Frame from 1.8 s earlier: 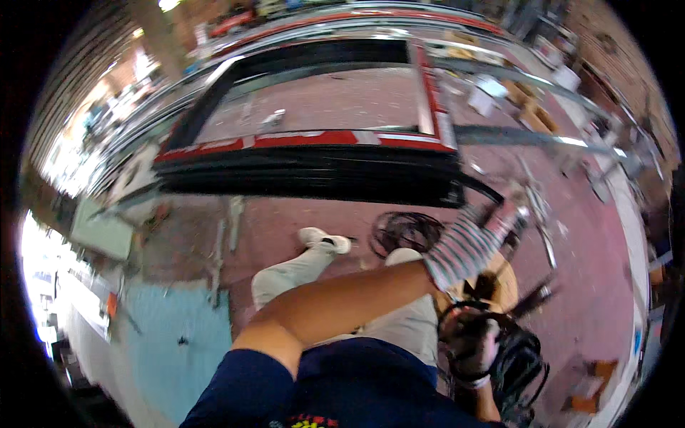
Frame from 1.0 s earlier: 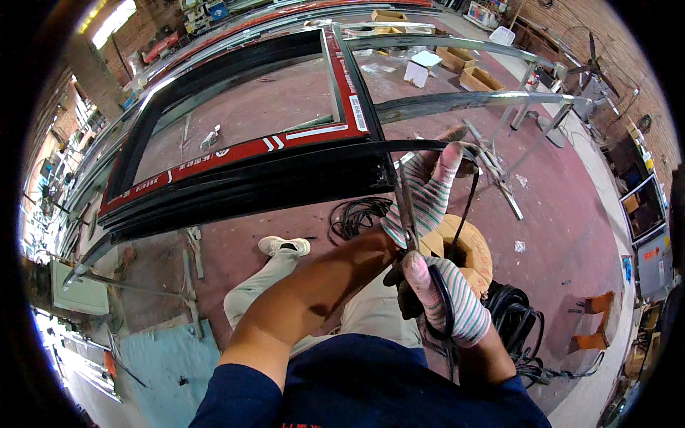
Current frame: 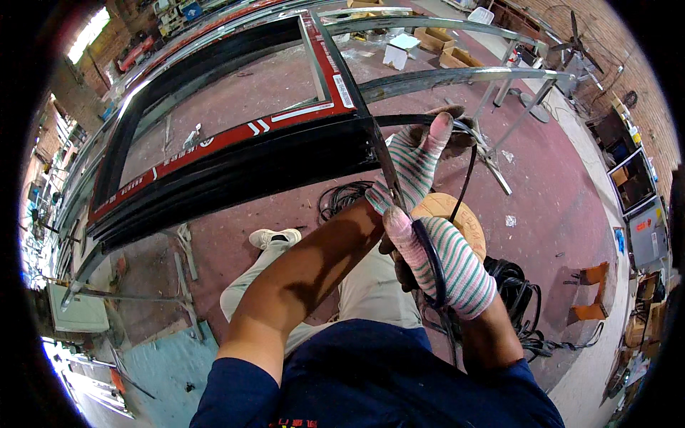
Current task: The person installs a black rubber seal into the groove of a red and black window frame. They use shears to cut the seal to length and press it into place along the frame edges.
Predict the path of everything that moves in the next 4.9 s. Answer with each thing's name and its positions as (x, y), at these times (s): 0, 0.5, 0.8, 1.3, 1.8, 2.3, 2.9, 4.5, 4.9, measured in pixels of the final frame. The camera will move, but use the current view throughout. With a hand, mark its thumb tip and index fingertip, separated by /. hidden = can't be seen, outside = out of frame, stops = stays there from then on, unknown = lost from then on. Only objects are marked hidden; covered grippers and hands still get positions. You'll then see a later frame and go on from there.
large metal shears: (402, 209) (401, 206) (395, 205) (394, 204) (396, 217) (442, 234) (446, 219) (399, 234) (407, 229)
black rubber seal strip: (402, 120) (405, 120) (399, 119) (401, 121) (404, 132) (211, 197) stops
left hand: (442, 115)/(461, 119) (444, 119)/(459, 120) (443, 120)/(457, 118) (445, 123)/(457, 118) (448, 131)/(459, 128) (436, 231)/(435, 226) (181, 275)/(178, 263) (116, 229)/(106, 218) (92, 224)/(86, 212)
right hand: (394, 211)/(387, 253) (390, 215)/(389, 250) (387, 214)/(387, 248) (388, 214)/(384, 249) (379, 227)/(383, 255) (437, 259)/(422, 266) (426, 232)/(423, 244) (373, 247)/(378, 244) (387, 246)/(387, 238)

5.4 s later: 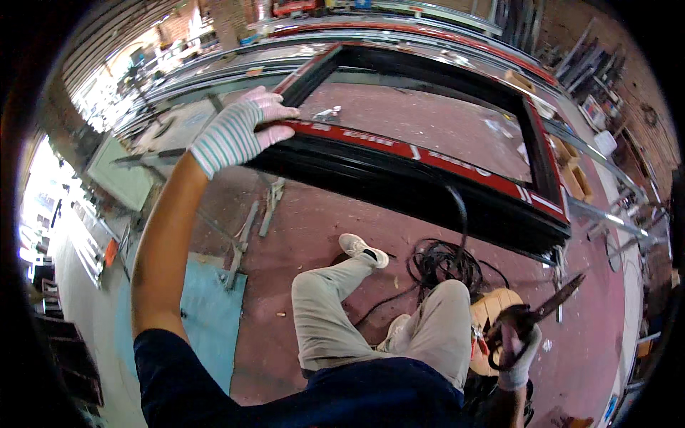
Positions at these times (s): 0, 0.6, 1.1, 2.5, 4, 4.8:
large metal shears: (532, 317) (489, 276) (482, 295) (543, 324) (563, 290) (591, 280)
black rubber seal strip: (462, 212) (460, 216) (497, 255) (572, 230) (576, 230) (580, 245)
left hand: (290, 135)/(297, 113) (427, 200)/(439, 141) (461, 231)/(494, 224) (552, 223)/(554, 217) (560, 228)/(559, 222) (570, 250)/(562, 235)
right hand: (525, 321)/(511, 313) (463, 276)/(465, 256) (477, 289)/(466, 280) (521, 318)/(520, 320) (563, 297)/(551, 297) (586, 268)/(575, 279)

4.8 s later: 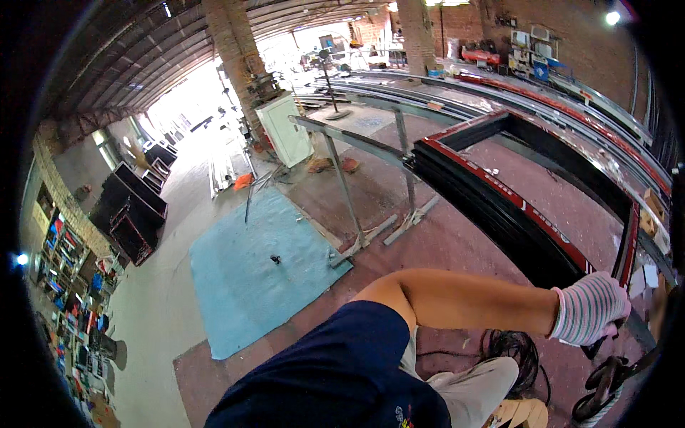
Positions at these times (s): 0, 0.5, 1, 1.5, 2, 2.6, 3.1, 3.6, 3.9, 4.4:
large metal shears: (615, 380) (617, 354) (616, 359) (596, 387) (571, 386) (571, 381) (567, 378) (567, 379) (564, 379) (553, 389)
black rubber seal strip: (619, 324) (621, 316) (617, 318) (611, 318) (606, 317) (600, 316) (597, 314) (597, 316) (594, 317) (592, 319)
left hand: (611, 333)/(610, 317) (610, 330)/(610, 312) (604, 328)/(602, 315) (608, 325)/(609, 313) (604, 324)/(602, 318) (598, 324)/(596, 319) (595, 323)/(591, 321) (595, 325)/(592, 322) (592, 326)/(589, 323) (590, 324)/(589, 322)
right hand: (617, 363)/(604, 374) (616, 337)/(610, 337) (614, 341)/(605, 349) (595, 370)/(580, 375) (560, 389)/(557, 388) (559, 390)/(551, 388) (554, 387)/(546, 388) (550, 386)/(549, 391) (549, 388)/(546, 394) (540, 388)/(538, 391)

